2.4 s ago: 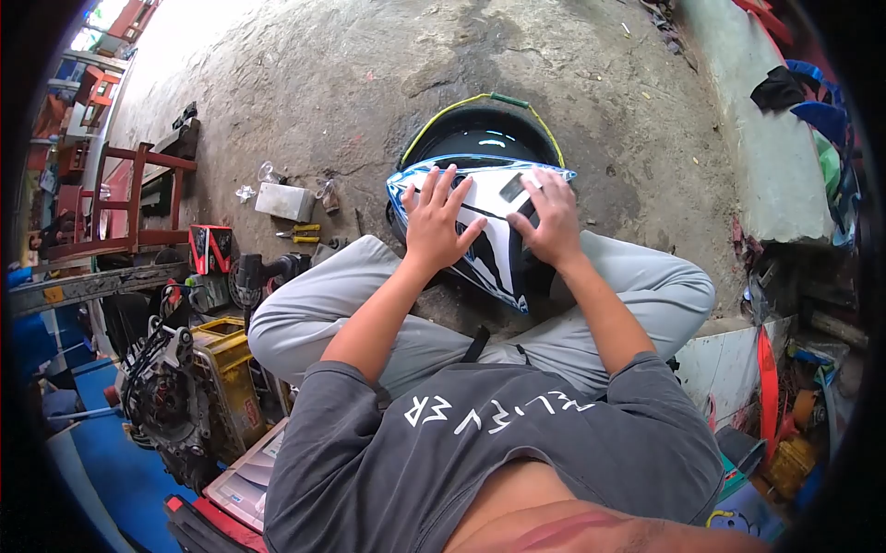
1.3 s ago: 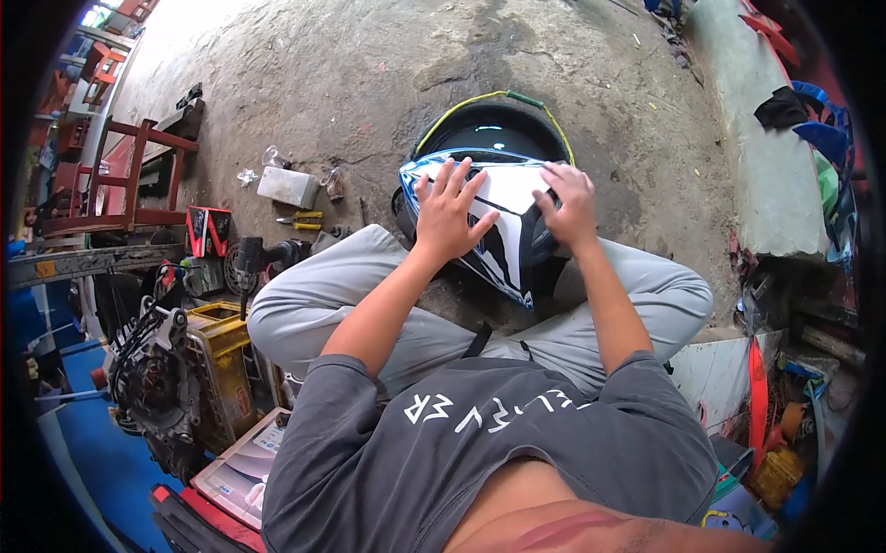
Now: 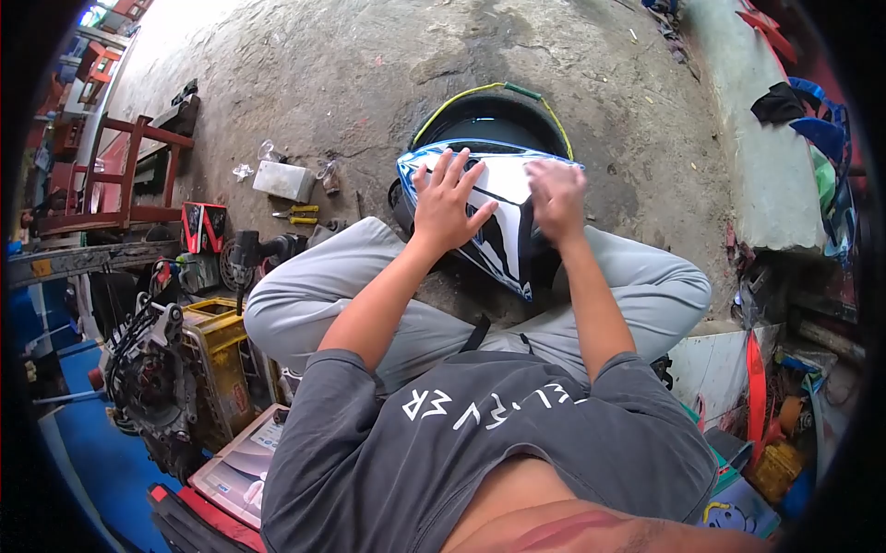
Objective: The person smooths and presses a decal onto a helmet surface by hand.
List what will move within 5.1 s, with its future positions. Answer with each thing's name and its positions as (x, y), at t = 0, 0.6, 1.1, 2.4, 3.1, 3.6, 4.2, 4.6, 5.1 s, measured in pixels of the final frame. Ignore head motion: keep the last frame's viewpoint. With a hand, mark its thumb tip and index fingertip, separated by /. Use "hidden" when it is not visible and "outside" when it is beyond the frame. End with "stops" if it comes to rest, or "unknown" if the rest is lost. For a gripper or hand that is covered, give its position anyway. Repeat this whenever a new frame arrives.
right hand: (526, 183)/(528, 168) (507, 203)/(509, 181) (511, 188)/(519, 168) (529, 178)/(539, 162) (528, 163)/(545, 136) (509, 169)/(527, 132) (497, 166)/(510, 133) (502, 171)/(512, 135) (524, 164)/(532, 131)

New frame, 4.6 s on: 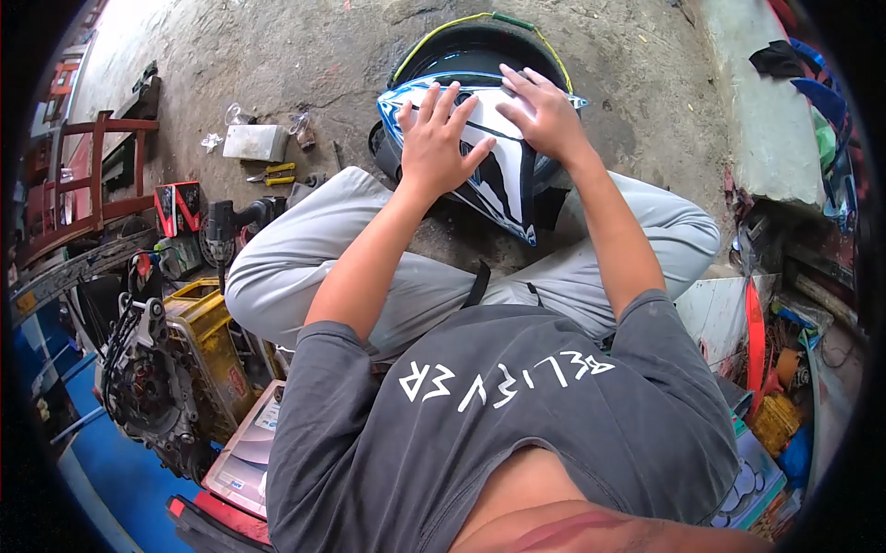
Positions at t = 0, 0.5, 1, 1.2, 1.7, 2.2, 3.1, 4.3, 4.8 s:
left hand: (489, 140)/(473, 98) (489, 140)/(472, 98) (489, 140)/(471, 98) (490, 139)/(472, 98) (479, 134)/(429, 91) (477, 135)/(429, 93) (479, 133)/(430, 94) (478, 132)/(438, 91) (479, 132)/(436, 90)
right hand: (499, 103)/(507, 64) (523, 95)/(529, 61) (526, 93)/(531, 61) (522, 103)/(522, 67) (517, 100)/(519, 64) (452, 106)/(441, 73) (517, 97)/(517, 73) (450, 96)/(445, 78) (492, 99)/(494, 81)

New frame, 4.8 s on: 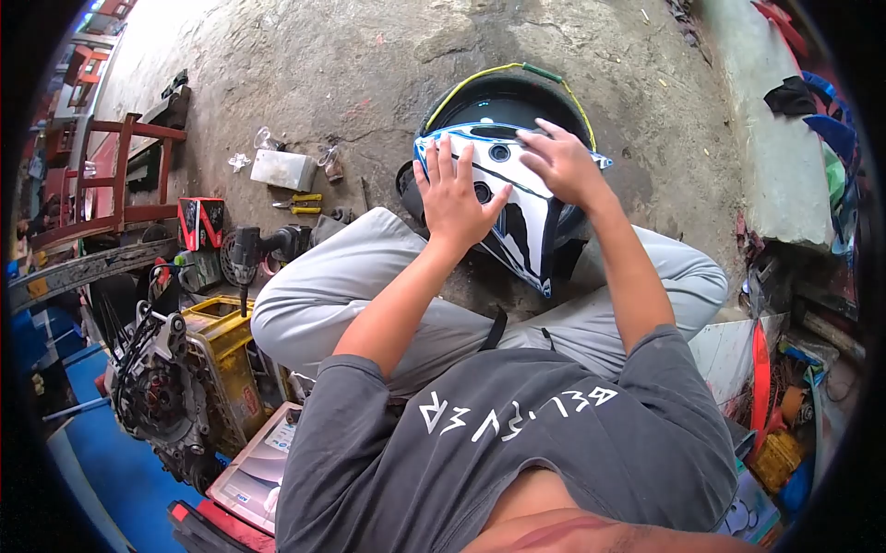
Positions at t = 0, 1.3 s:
right hand: (520, 157)/(522, 136) (549, 154)/(543, 139)

